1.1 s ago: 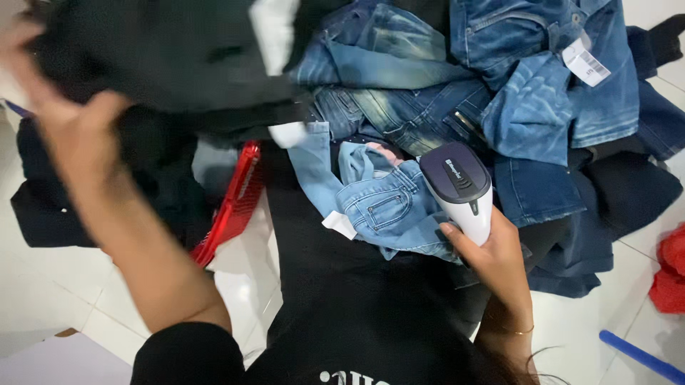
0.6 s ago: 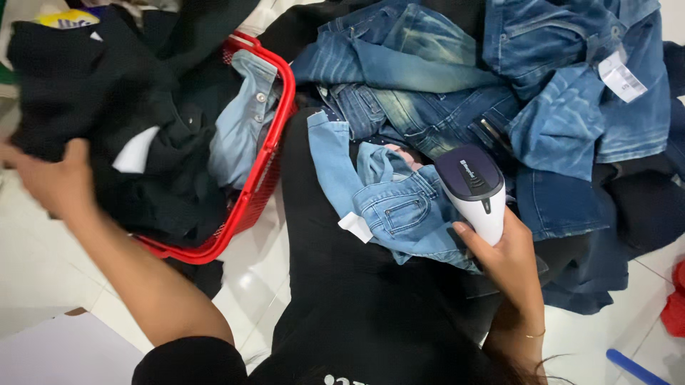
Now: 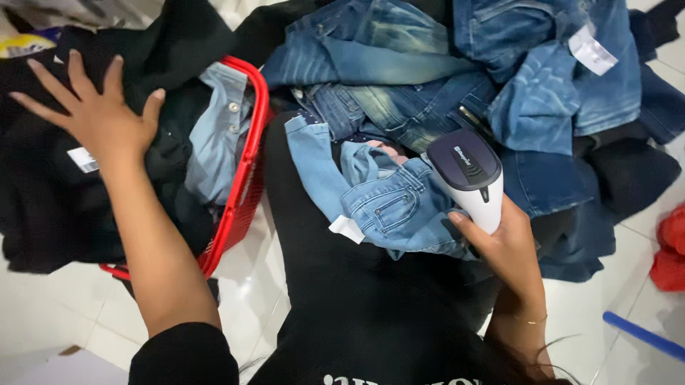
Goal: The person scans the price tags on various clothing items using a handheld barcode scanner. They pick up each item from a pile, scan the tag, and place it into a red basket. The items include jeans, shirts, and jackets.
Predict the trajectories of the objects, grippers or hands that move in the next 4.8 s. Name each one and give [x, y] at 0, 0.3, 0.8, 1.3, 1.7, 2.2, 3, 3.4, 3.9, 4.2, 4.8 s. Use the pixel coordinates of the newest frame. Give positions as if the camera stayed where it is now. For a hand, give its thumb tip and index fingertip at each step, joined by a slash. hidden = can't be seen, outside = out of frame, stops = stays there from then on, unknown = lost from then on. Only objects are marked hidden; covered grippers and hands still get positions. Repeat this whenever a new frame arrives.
white and purple barcode scanner: [469, 175] [490, 174] [519, 204] [530, 208] [514, 200] [487, 187] [485, 160] [483, 161] [487, 167] [491, 171] [513, 183]
black garment: [86, 150] [185, 129] stops
faded blue jeans with barcode tag: [541, 64] [541, 64] [541, 64] [544, 56] [544, 60] [534, 58] [527, 60] [528, 61] [529, 62] [533, 61] [529, 56]
left hand: [161, 91]/[114, 59] [179, 96]/[148, 53] [591, 42]/[620, 24] [538, 78]/[545, 54] [482, 66]/[460, 64] [472, 57]/[452, 79] [461, 84]/[445, 103] [461, 84]/[446, 101] [460, 84]/[449, 101] [463, 84]/[450, 101] [485, 30]/outside
right hand: [453, 221]/[466, 203] [471, 219]/[486, 208] [497, 247]/[508, 237] [507, 250]/[517, 238] [493, 241]/[502, 229] [471, 231]/[484, 211] [466, 206]/[492, 171] [464, 206]/[486, 177] [469, 210]/[492, 181] [474, 213]/[494, 188] [490, 224]/[510, 211]

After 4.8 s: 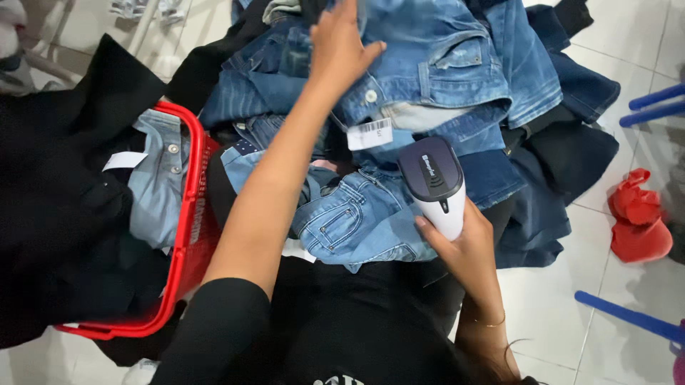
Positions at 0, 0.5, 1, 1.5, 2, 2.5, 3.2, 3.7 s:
white and purple barcode scanner: [435, 183] [434, 182] [399, 176] [403, 175] [413, 174] [412, 175] [413, 174] [434, 170]
faded blue jeans with barcode tag: [433, 64] [279, 107] [53, 171] [39, 175] [60, 162] [42, 165] [26, 153] [46, 147]
left hand: [389, 46]/outside [191, 131]/[122, 102] outside [277, 184]/[243, 129] [287, 158]/[276, 148] [214, 112]/[202, 112] [45, 115]/[44, 91] [145, 127]/[121, 92]
right hand: [420, 225]/[437, 210] [418, 228]/[430, 215] [390, 224]/[404, 216] [394, 222]/[407, 216] [401, 217]/[410, 210] [401, 219]/[407, 209] [401, 217]/[408, 209] [417, 215]/[425, 206]

